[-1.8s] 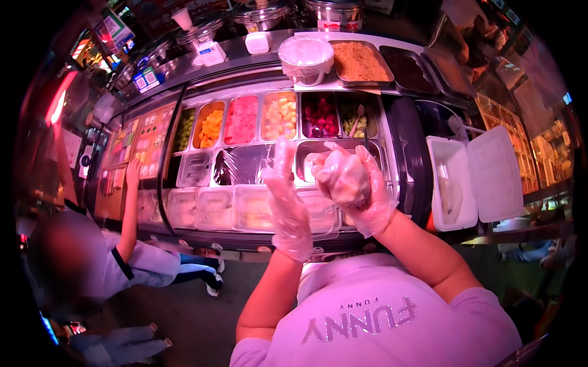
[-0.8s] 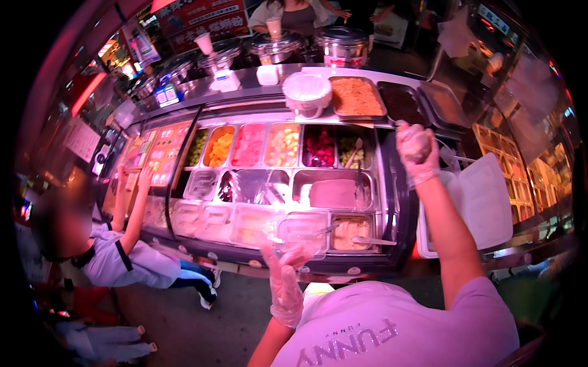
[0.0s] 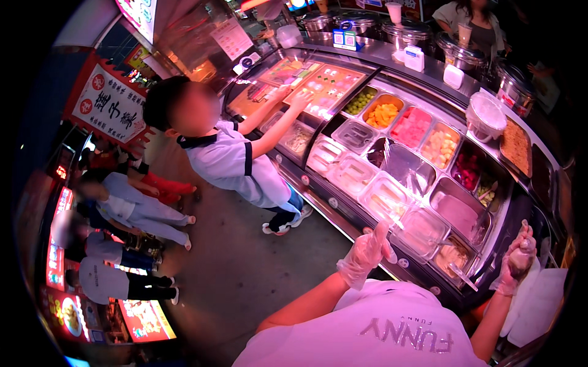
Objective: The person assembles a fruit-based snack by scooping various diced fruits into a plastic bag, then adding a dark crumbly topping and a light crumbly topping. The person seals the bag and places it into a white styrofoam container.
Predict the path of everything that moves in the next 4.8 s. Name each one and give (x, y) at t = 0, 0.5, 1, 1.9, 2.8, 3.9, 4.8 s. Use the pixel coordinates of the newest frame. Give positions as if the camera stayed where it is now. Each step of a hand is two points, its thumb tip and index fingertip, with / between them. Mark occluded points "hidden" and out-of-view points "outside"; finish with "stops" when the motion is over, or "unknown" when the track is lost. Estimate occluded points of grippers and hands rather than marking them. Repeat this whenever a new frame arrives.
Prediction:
round filled dough ball: (521, 257) (518, 242) (514, 245) (527, 288) (551, 179) (539, 179) (539, 179)
left hand: (382, 226)/(387, 255) (375, 240)/(374, 232) (375, 241)/(369, 210) (528, 199)/(534, 189) (551, 158)/(545, 159) (538, 255)/(537, 242) (540, 211)/(538, 212)
right hand: (532, 246)/(531, 226) (527, 230)/(525, 209) (530, 235)/(525, 212) (543, 281)/(542, 261) (561, 174)/(552, 171) (536, 250)/(539, 251) (554, 247)/(553, 245)

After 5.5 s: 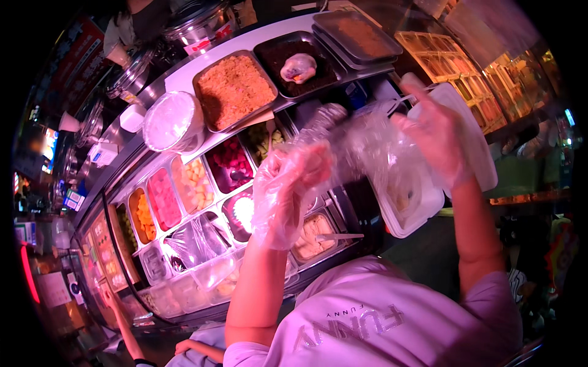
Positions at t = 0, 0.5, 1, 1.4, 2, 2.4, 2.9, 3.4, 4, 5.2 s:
left hand: (304, 158)/(303, 166) (283, 186)/(308, 154) (222, 185)/(254, 147) (216, 217)/(240, 191) (203, 197)/(212, 170) (221, 180)/(204, 165) (255, 192)/(223, 174) (288, 163)/(287, 179) (354, 181)/(352, 180) (366, 143)/(366, 138)
right hand: (393, 129)/(399, 110) (310, 183)/(317, 181) (299, 233)/(296, 231) (293, 228)/(288, 219) (287, 145)/(287, 146) (298, 104)/(299, 106) (284, 150)/(296, 149) (343, 125)/(345, 114) (345, 114)/(315, 115) (318, 74)/(333, 28)

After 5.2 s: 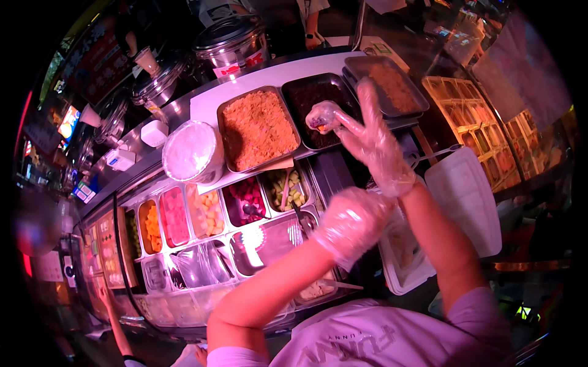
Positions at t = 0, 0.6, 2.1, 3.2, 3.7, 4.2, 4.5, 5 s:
round filled dough ball: (322, 117) (322, 117) (322, 117) (329, 111) (332, 109) (329, 103) (334, 96) (338, 100)
left hand: (381, 210)/(382, 206) (287, 103)/(319, 113) (305, 95)/(299, 92) (315, 97)/(313, 101) (315, 92)/(306, 110) (311, 107)/(313, 124) (325, 117)/(314, 105) (298, 101)/(297, 95)
right hand: (346, 136)/(369, 84) (316, 109)/(316, 93) (328, 90)/(327, 87) (329, 141)/(319, 93) (332, 134)/(329, 99) (322, 130)/(330, 120) (324, 94)/(327, 95) (341, 105)/(344, 112)

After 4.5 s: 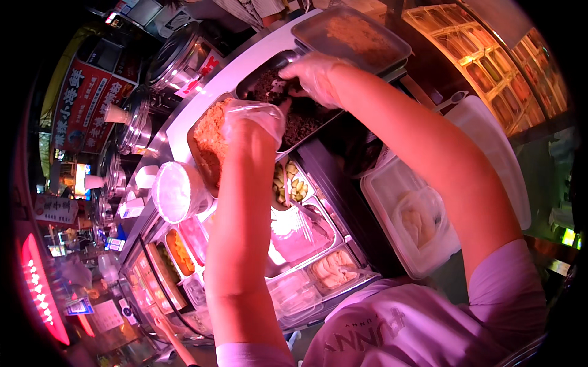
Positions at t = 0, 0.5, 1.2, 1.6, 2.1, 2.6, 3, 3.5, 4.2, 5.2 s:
round filled dough ball: (276, 89) (279, 93) (279, 93) (279, 91) (280, 89) (281, 88) (282, 86) hidden hidden (292, 96)
left hand: (285, 109)/(272, 97) (253, 101)/(251, 93) (260, 99)/(271, 82) (278, 106)/(282, 94) (284, 93)/(273, 94) (259, 82)/(269, 78) (255, 70)/(264, 66) (269, 81)/(280, 83) (266, 115)/(262, 87) (277, 125)/(272, 117)
right hand: (277, 81)/(283, 79) (304, 82)/(311, 88) (281, 74)/(282, 75) (303, 86)/(298, 86) (272, 81)/(278, 85) (282, 71)/(285, 66) (288, 62)/(283, 71) (276, 74)/(278, 84) (267, 72)/(276, 74) (286, 73)/(291, 73)

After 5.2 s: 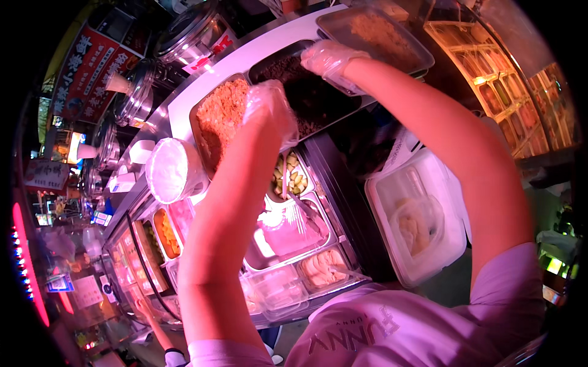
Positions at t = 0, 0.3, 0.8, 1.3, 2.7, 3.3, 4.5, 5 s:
tan paper pouch: hidden hidden hidden hidden (250, 157) (242, 159) (174, 177) (171, 174)
left hand: (284, 117)/(280, 107) (298, 77)/(291, 82) (281, 68)/(284, 67) (283, 61)/(282, 61) (243, 140)/(232, 133) (254, 183)/(249, 173) (187, 180)/(190, 167) (195, 185)/(197, 182)
right hand: (301, 64)/(305, 65) (285, 65)/(288, 72) (308, 58)/(305, 61) (292, 44)/(295, 45) (270, 153)/(275, 147) (265, 141)/(270, 136) (153, 167)/(152, 160) (248, 55)/(259, 58)

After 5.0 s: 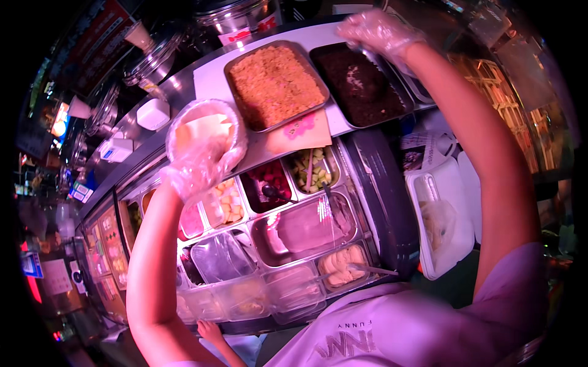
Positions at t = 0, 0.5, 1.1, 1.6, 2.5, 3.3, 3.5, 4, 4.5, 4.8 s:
left hand: (238, 151)/(233, 151) (365, 85)/(352, 84) (332, 45)/(328, 61) (363, 64)/(359, 82) (353, 66)/(349, 76) (333, 59)/(347, 60) (320, 63)/(342, 58) (341, 59)/(352, 56) (341, 54)/(357, 55) (331, 56)/(360, 48)
right hand: (338, 35)/(342, 42) (364, 58)/(363, 59) (333, 47)/(335, 56) (360, 70)/(352, 71) (349, 68)/(345, 72) (376, 63)/(360, 70) (379, 56)/(377, 70) (360, 64)/(357, 59) (370, 54)/(360, 57) (393, 40)/(368, 47)

